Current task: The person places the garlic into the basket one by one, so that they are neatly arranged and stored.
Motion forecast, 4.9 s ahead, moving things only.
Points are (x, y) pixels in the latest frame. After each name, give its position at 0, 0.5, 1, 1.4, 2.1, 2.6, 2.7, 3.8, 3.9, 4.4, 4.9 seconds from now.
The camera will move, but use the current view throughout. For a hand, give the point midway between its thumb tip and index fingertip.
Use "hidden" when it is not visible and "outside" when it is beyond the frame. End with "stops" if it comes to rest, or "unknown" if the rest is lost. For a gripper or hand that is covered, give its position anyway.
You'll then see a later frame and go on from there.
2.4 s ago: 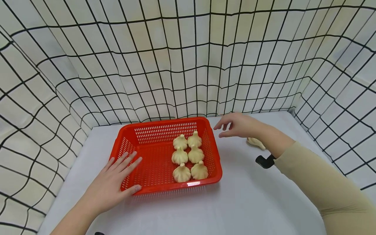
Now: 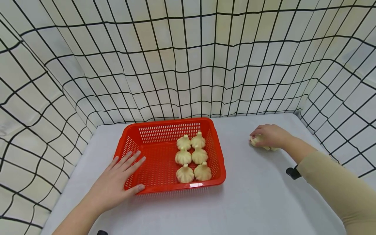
white garlic bulb: (256, 140) (254, 145) (255, 150) (254, 153) (252, 154) (254, 154) (254, 154) (255, 154) (255, 154) (256, 152) (255, 146)
right hand: (245, 141) (244, 145) (244, 150) (243, 153) (239, 153) (242, 152) (243, 152) (254, 150) (253, 150) (252, 145) (247, 139)

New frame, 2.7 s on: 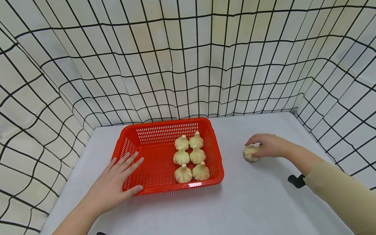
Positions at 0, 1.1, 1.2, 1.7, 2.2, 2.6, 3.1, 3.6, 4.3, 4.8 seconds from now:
white garlic bulb: (251, 153) (252, 153) (252, 153) (253, 151) (252, 145) (242, 139) (226, 131) (207, 125) (182, 128) (168, 135)
right hand: (241, 151) (251, 149) (251, 149) (249, 145) (244, 138) (234, 133) (217, 124) (198, 118) (173, 121) (160, 128)

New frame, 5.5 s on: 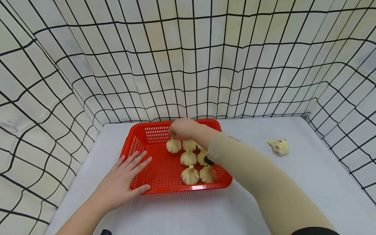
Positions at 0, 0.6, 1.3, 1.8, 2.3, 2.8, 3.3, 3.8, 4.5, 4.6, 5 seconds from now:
right hand: (165, 138) (165, 138) (163, 139) (165, 129) (176, 119) (200, 117) (224, 125) (254, 134) (266, 141) (265, 142) (261, 142)

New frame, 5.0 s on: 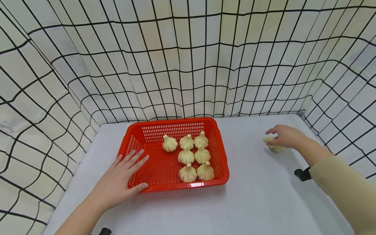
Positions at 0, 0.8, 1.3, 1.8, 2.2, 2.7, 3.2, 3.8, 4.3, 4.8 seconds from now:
white garlic bulb: (276, 145) (273, 142) (275, 143) (279, 144) (281, 145) (275, 144) (268, 140) (257, 133) (244, 128) (229, 122)
right hand: (257, 139) (258, 141) (261, 140) (264, 138) (265, 138) (264, 137) (258, 132) (248, 125) (235, 120) (221, 114)

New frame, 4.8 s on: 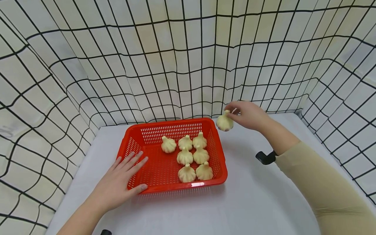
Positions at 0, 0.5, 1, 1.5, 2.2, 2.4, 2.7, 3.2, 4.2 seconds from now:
white garlic bulb: (224, 122) (205, 123) (182, 132) (168, 146) (167, 156) stops
right hand: (218, 115) (197, 115) (174, 124) (161, 138) (158, 150) (160, 151) (163, 151) (160, 150) (170, 134)

